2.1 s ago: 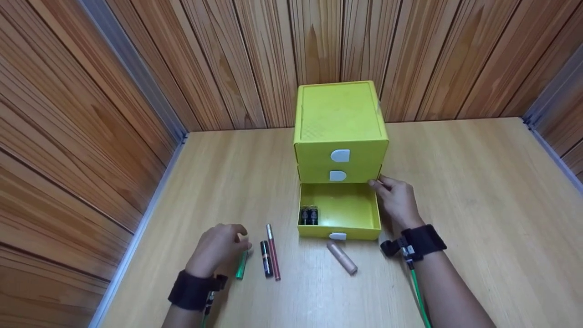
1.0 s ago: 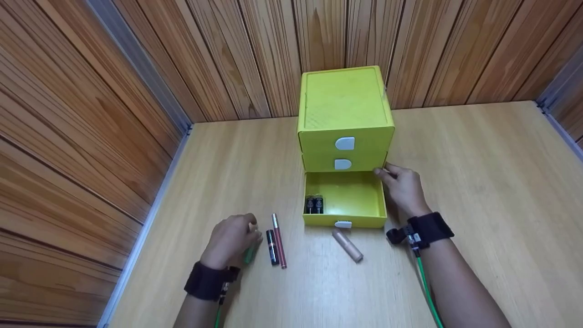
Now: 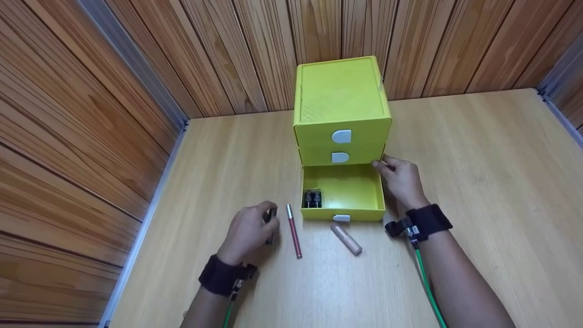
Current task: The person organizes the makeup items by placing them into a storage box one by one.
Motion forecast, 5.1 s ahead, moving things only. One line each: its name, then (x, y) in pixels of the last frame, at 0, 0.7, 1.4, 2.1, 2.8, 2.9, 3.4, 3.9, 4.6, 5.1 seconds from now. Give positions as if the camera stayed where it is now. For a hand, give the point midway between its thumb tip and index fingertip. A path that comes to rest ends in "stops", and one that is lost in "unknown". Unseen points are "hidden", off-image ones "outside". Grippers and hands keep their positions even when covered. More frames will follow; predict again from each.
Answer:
black lipstick tube: (271, 224) (295, 194) (321, 184) (329, 188) (327, 192) (327, 192) (326, 193) stops
left hand: (281, 215) (305, 187) (330, 175) (338, 180) (336, 188) (336, 189) (334, 197) (332, 202) (319, 187) (269, 203)

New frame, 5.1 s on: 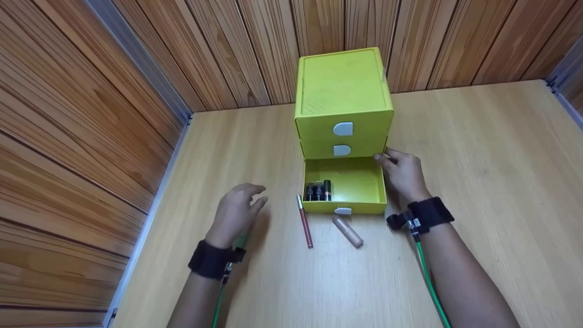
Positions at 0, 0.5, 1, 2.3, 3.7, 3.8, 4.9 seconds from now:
green lip balm tube: (242, 239) (245, 231) (250, 230) (286, 195) (342, 175) (344, 175) (339, 187)
left hand: (271, 196) (258, 222) (261, 226) (292, 184) (349, 166) (351, 168) (345, 185)

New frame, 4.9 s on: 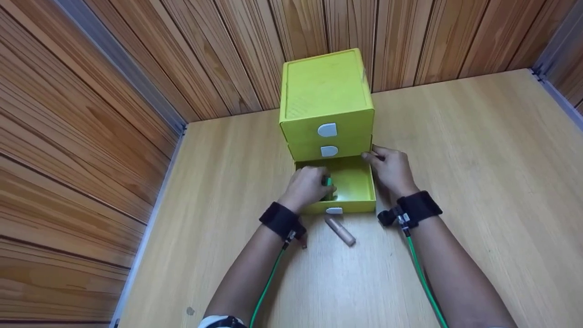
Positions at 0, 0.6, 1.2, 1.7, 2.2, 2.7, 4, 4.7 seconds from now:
rose-gold cosmetic tube: (340, 231) (340, 231) (340, 231) (340, 231) (340, 231) (343, 233) (334, 207) (328, 181)
left hand: (336, 185) (330, 192) (328, 190) (340, 191) (340, 219) (341, 230) (340, 206) (337, 179)

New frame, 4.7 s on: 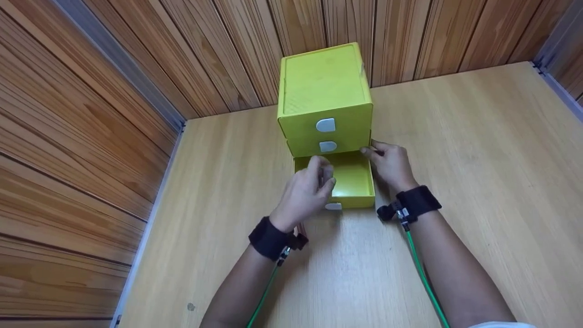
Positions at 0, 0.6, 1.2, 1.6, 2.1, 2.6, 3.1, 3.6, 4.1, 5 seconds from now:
left hand: (335, 174) (343, 159) (344, 171) (341, 176) (338, 186) (340, 192) (340, 191) (330, 170) (297, 177) (293, 200)

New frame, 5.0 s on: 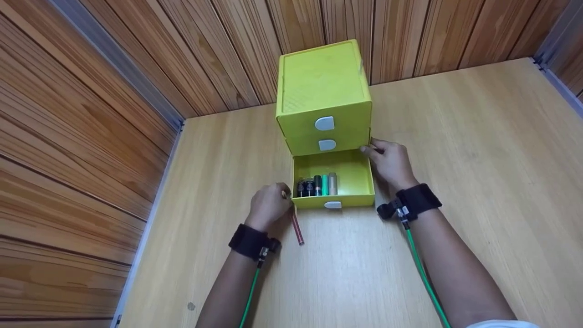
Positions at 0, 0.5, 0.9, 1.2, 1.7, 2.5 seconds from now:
red lip pencil with silver cap: (295, 220) (286, 218) (278, 198) (279, 182) (303, 178) (339, 178)
left hand: (293, 199) (291, 196) (280, 174) (275, 158) (307, 151) (347, 170)

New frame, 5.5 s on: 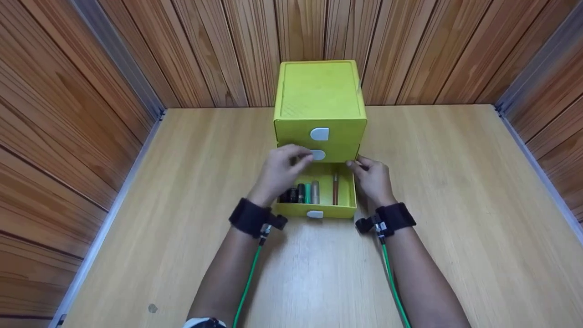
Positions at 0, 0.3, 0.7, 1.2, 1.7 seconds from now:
left hand: (317, 158) (285, 142) (287, 146) (288, 154) (288, 156)
right hand: (353, 159) (353, 159) (354, 160) (355, 157) (397, 168)

